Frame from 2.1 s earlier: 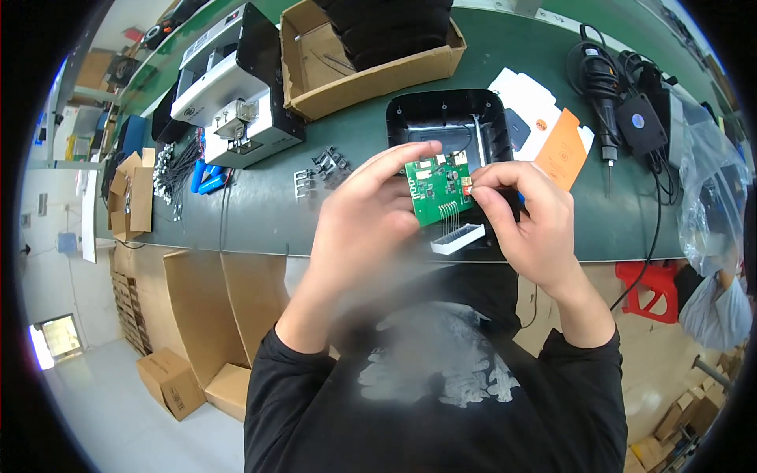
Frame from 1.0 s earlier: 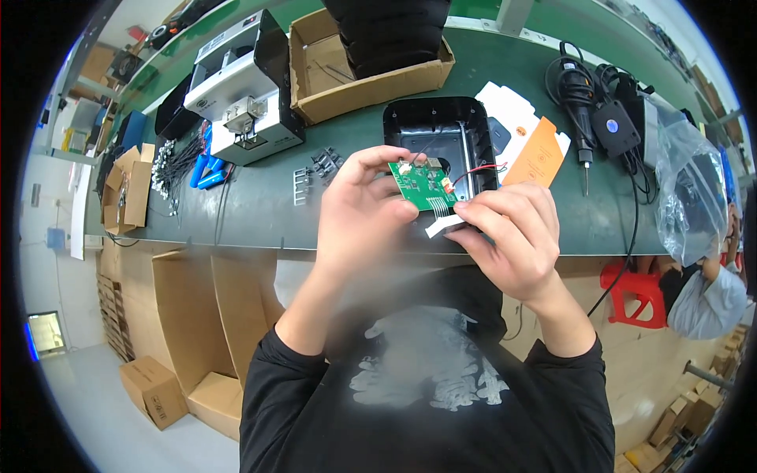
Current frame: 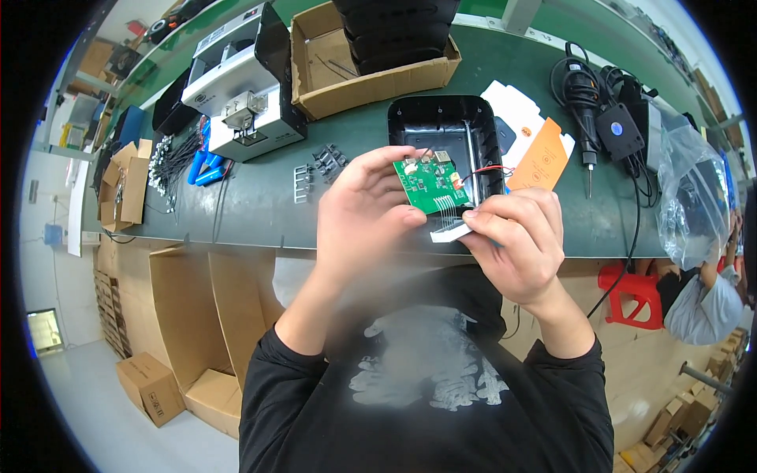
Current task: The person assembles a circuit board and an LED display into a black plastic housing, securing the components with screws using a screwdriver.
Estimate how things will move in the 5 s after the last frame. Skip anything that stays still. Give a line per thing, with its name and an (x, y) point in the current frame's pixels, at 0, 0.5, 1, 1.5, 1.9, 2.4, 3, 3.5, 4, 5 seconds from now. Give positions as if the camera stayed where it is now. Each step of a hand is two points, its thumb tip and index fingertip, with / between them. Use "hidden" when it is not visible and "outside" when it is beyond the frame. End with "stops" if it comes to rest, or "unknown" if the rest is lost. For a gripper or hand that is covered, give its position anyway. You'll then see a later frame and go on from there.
green circuit board with LED display: (431, 184) (393, 159) (394, 147) (396, 111) (429, 90) (456, 121) (460, 111) (423, 99) (403, 99) (404, 99)
blue cylindrical battery: hidden (512, 202) (529, 206) (508, 219) (434, 191) (412, 222) (446, 219) (459, 188) (432, 183) (413, 181)
left hand: (424, 216)/(407, 146) (388, 180)/(368, 123) (370, 150)/(375, 120) (376, 111)/(380, 88) (391, 76)/(421, 83) (426, 97)/(460, 105) (431, 89)/(443, 83) (402, 85)/(413, 69) (372, 82)/(396, 74) (374, 82)/(394, 77)
right hand: (467, 231)/(474, 217) (518, 213)/(534, 198) (530, 217)/(534, 195) (510, 231)/(512, 204) (462, 218)/(454, 198) (451, 238)/(434, 222) (453, 234)/(457, 199) (463, 198)/(470, 158) (434, 198)/(446, 162) (419, 194)/(431, 156)

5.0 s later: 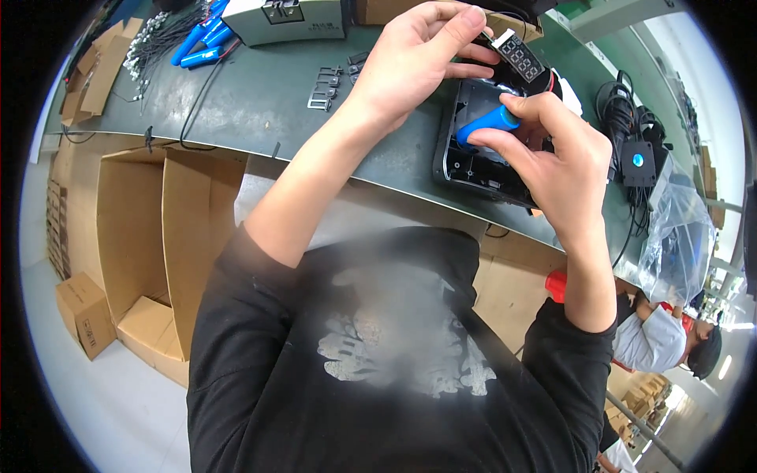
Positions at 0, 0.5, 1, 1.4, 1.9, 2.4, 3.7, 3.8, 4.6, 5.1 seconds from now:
green circuit board with LED display: (494, 41) (493, 40) (498, 52) (500, 52) (522, 60) (537, 104) (539, 126) stops
blue cylindrical battery: (487, 125) (486, 130) (466, 140) (469, 136) (475, 137) stops
black plastic button strip: hidden hidden hidden hidden hidden hidden (375, 65) (374, 63) (474, 212) (455, 249)
left hand: (472, 10)/(482, 17) (474, 8)/(486, 17) (475, 17)/(482, 19) (480, 21)/(491, 19) (524, 75)/(518, 28) (541, 126)/(554, 78) (364, 100)/(356, 48) (362, 97)/(353, 44) (430, 240)/(435, 139) (412, 236)/(435, 224)
right hand: (481, 142)/(509, 108) (483, 143)/(510, 116) (483, 152)/(483, 128) (479, 150)/(481, 130) (556, 156)/(563, 148) (564, 179)/(567, 171) (513, 241)/(524, 235) (507, 243)/(519, 238) (457, 236)/(469, 204) (461, 240)/(470, 225)

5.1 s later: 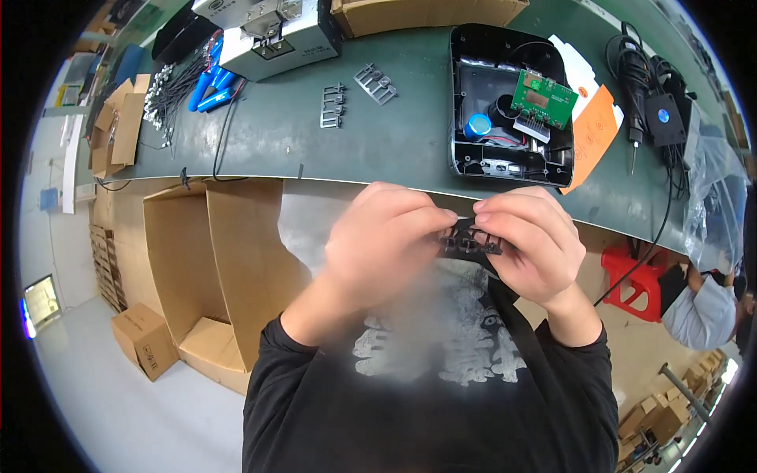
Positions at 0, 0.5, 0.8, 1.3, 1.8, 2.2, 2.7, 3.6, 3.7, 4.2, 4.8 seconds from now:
black plastic button strip: (470, 241) (484, 261) (485, 259) (490, 237) (502, 244) (529, 238) (517, 178) (510, 194) (509, 196) (509, 199) (497, 200)
left hand: (434, 233)/(451, 219) (452, 249)/(464, 235) (455, 246)/(472, 232) (456, 234)/(479, 213) (476, 238)/(492, 218) (496, 243)/(523, 211) (493, 186)/(509, 166) (467, 213)/(495, 181) (463, 215)/(494, 186) (470, 220)/(495, 191) (475, 223)/(470, 189)
right hand: (485, 230)/(486, 215) (483, 246)/(495, 231) (490, 237)/(502, 232) (499, 232)/(508, 218) (505, 228)/(517, 221) (517, 225)/(533, 216) (529, 202)/(539, 168) (540, 213)/(538, 185) (538, 215)/(536, 187) (525, 214)/(532, 194) (524, 209)/(531, 194)

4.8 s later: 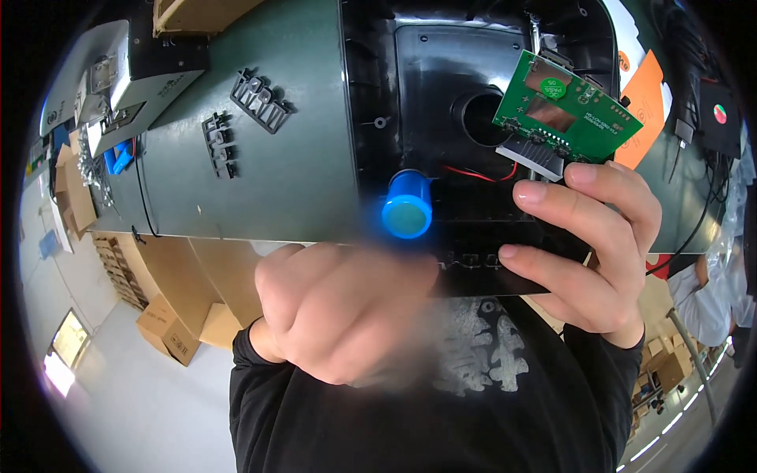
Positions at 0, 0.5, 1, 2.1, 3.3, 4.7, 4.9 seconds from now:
green circuit board with LED display: (564, 110) (564, 110) (564, 110) (564, 110) (564, 110) (525, 75) (521, 76)
blue cylindrical battery: (407, 206) (407, 206) (407, 206) (407, 206) (407, 206) (396, 150) (385, 157)
black plastic housing: (479, 124) (479, 124) (479, 124) (479, 124) (479, 124) (460, 76) (451, 76)
black plastic button strip: (468, 260) (473, 264) (461, 270) (473, 270) (490, 277) hidden hidden
left hand: (435, 290)/(423, 259) (419, 296)/(434, 267) (432, 287)/(434, 276) (419, 296)/(427, 301) (412, 316)/(414, 311) (382, 209)/(389, 215) (366, 200)/(366, 207)
right hand: (511, 263)/(524, 248) (510, 267)/(520, 259) (466, 296)/(487, 261) (504, 278)/(525, 266) (503, 333)/(530, 287) (488, 246)/(494, 232) (486, 248)/(487, 237)

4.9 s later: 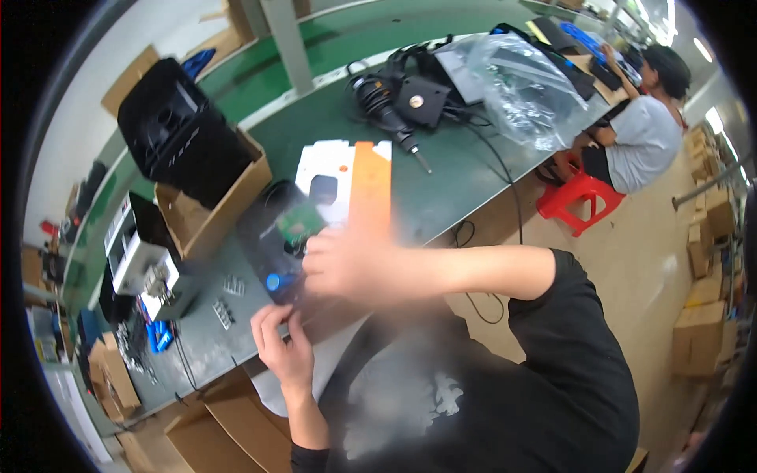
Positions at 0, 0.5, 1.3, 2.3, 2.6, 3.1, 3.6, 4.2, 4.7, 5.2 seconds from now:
green circuit board with LED display: (300, 223) (322, 209) outside hidden hidden (528, 22) stops
blue cylindrical battery: (277, 281) (285, 300) outside (500, 15) stops
black plastic housing: (284, 242) (285, 242) outside (507, 26) (510, 26) stops
black plastic housing: (166, 116) (166, 116) (166, 116) (166, 116) (166, 116) (166, 116) (166, 116) (164, 115) (177, 108) (157, 130)
left hand: (292, 314)/(287, 311) (301, 338)/(295, 341) (381, 262)/(392, 248) (310, 298)/(296, 294) (306, 297)/(298, 293) (303, 314)/(312, 312) (300, 345)/(309, 347) (281, 408)/(281, 399) (283, 407)/(281, 397) (283, 402)/(286, 392)
right hand: (331, 290)/(331, 286) (376, 321)/(383, 314) outside (512, 29)/(516, 27) (517, 32)/(518, 29) (524, 14)/(521, 9) (451, 0)/outside (226, 122)/(194, 104) (211, 122)/(191, 108) (189, 122)/(163, 102)

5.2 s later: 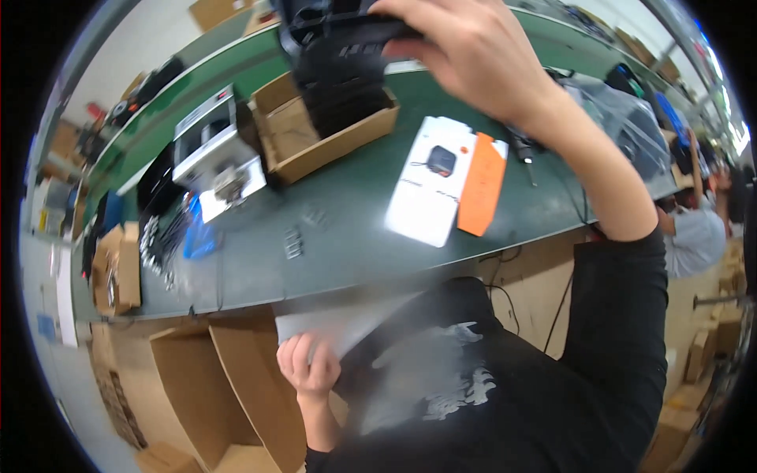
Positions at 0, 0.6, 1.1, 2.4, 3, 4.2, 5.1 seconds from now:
black plastic housing: (343, 26) (422, 195) stops
green circuit board with LED display: hidden hidden hidden hidden (615, 225) (419, 306) (410, 330)
left hand: (318, 346)/(329, 336) (366, 316)/(388, 309) (369, 299)/(385, 295) (377, 294)/(390, 291) (421, 317)/(434, 313) (394, 313)/(396, 300) (399, 319)/(428, 321)
right hand: (405, 38)/(396, 4) (455, 248)/(450, 222) (613, 161)/(612, 159) (595, 127)/(601, 118) (611, 222)/(630, 223) (443, 296)/(430, 277) (437, 325)/(421, 309)

